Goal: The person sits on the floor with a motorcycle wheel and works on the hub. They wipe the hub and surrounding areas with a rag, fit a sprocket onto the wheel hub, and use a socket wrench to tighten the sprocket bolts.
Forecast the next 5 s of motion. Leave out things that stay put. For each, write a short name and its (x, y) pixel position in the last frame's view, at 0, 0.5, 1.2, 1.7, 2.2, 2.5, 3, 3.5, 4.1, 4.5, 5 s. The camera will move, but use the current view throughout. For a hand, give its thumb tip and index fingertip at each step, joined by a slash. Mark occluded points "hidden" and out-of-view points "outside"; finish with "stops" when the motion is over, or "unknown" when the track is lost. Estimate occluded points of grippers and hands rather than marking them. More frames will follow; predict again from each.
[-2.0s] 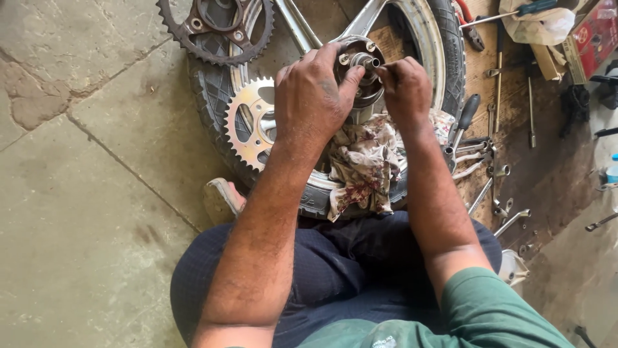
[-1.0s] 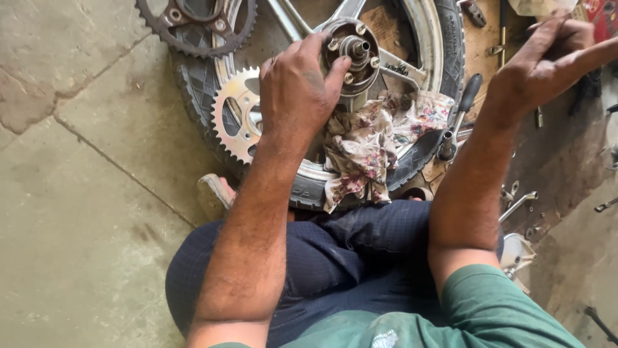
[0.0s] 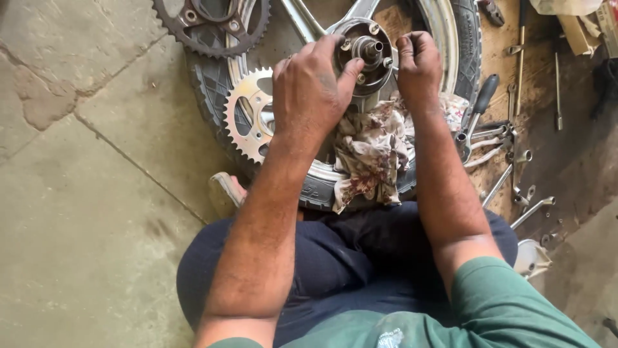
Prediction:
right hand: (404, 36)/(402, 42) (387, 47)/(390, 54) (479, 15)/(462, 39) (599, 29)/(567, 52) (593, 44)/(579, 39) (368, 65)/(385, 34) (399, 31)/(397, 40) (537, 10)/(524, 12) (436, 39)/(434, 38) (392, 43)/(394, 49) (459, 20)/(453, 25)

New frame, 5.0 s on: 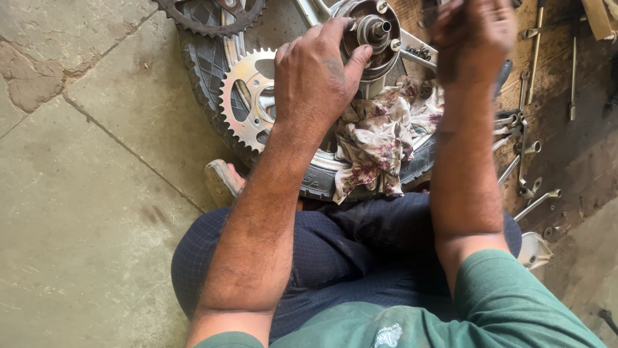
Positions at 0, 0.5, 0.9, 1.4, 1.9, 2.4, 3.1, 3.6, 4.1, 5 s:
left hand: (368, 50)/(343, 22) (366, 51)/(342, 23) (367, 53)/(342, 25) (367, 54)/(344, 27) (390, 73)/(376, 17) (365, 60)/(371, 38) (305, 50)/outside (343, 80)/(345, 2) (323, 77)/outside (348, 88)/(351, 91)
right hand: outside outside (368, 45)/(384, 29) (438, 3)/(429, 11) (380, 48)/(379, 35) (410, 43)/(367, 17) (414, 95)/(501, 57) (459, 100)/outside (529, 94)/outside (571, 102)/outside

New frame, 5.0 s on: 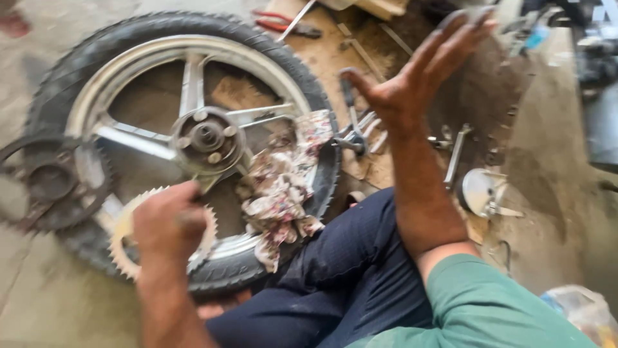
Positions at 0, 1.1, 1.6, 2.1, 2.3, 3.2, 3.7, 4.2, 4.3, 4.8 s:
shiny silver sprocket: (162, 235) (162, 235) (162, 235) (162, 235) (162, 235) (162, 235) (162, 235) (162, 235) (162, 235) (143, 236)
floral rag: (283, 191) (283, 191) (283, 191) (283, 191) (283, 191) (283, 191) (283, 191) (299, 183) (297, 212) (279, 241)
left hand: (185, 197)/(192, 196) (146, 191)/(139, 158) (122, 202)/(112, 177) (108, 195)/(84, 162) (111, 193)/(87, 164) (197, 189)/(156, 153) (160, 199)/(108, 180) (133, 196)/(112, 185) (145, 200)/(137, 190) (155, 245)/(129, 204)
right hand: (350, 80)/(453, 31) (374, 84)/(436, 43) (338, 108)/(339, 81) (350, 83)/(346, 53) (350, 81)/(353, 52) (274, 124)/(271, 85) (264, 163)/(256, 135) (301, 226)/(275, 209) (310, 261)/(278, 250) (283, 259)/(243, 244)

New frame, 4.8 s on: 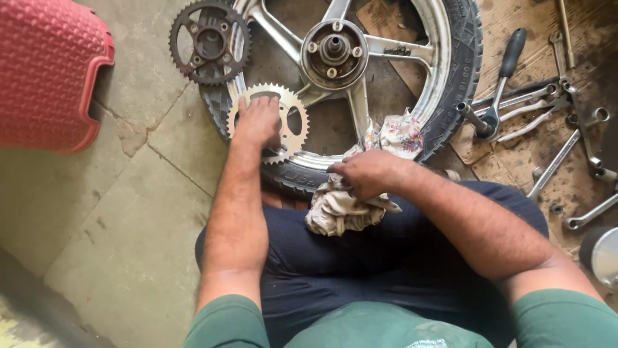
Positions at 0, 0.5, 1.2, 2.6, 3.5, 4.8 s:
shiny silver sprocket: (267, 124) (279, 108) (362, 40) (290, 47) (217, 75) (224, 73)
small dark nut: hidden hidden hidden (398, 58) (325, 74) (325, 71)
left hand: (272, 136)/(272, 96) (290, 135)/(262, 81) (364, 63)/(324, 29) (313, 107)/(292, 85) (304, 99)/(280, 79) (308, 102)/(282, 80)
right hand: (353, 203)/(329, 172) (349, 197)/(331, 164) (350, 178)/(338, 161) (410, 60)/(413, 55) (370, 72)/(364, 66) (358, 81)/(370, 64)

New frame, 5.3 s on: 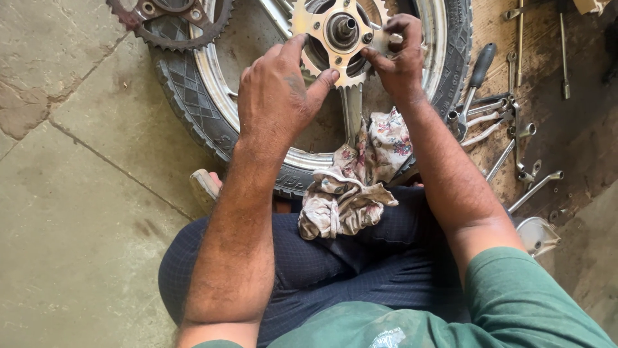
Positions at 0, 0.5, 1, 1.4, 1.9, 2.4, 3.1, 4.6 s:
right hand: (360, 48)/(378, 35) (363, 48)/(373, 35) (365, 40)/(378, 33) (367, 40)/(374, 30) (422, 30)/(424, 27) (401, 46)/(414, 52) (342, 62)/(344, 53) (337, 64)/(349, 54)

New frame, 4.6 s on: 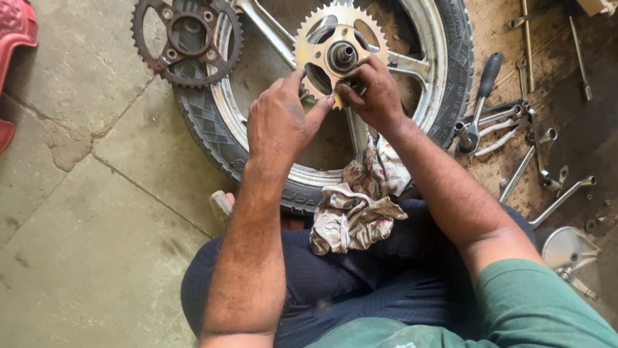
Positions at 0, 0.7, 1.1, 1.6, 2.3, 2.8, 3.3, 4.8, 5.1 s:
shiny silver sprocket: (341, 56) (342, 55) (345, 56) (343, 55) (349, 60) (346, 56) (343, 62) (332, 65) (333, 64)
small dark nut: hidden hidden hidden hidden hidden hidden (420, 40) (353, 34) (353, 33)
left hand: (331, 102)/(299, 69) (331, 102)/(298, 68) (332, 101)/(302, 70) (333, 101)/(303, 73) (335, 102)/(306, 74) (334, 102)/(304, 74) (335, 102)/(304, 74) (335, 99)/(304, 77) (335, 101)/(305, 81)
right hand: (337, 90)/(348, 80) (339, 92)/(352, 79) (338, 88)/(349, 79) (336, 88)/(346, 76) (416, 46)/(415, 45) (397, 60)/(407, 63) (414, 40)/(416, 34) (377, 41)/(368, 35) (379, 42)/(373, 32)

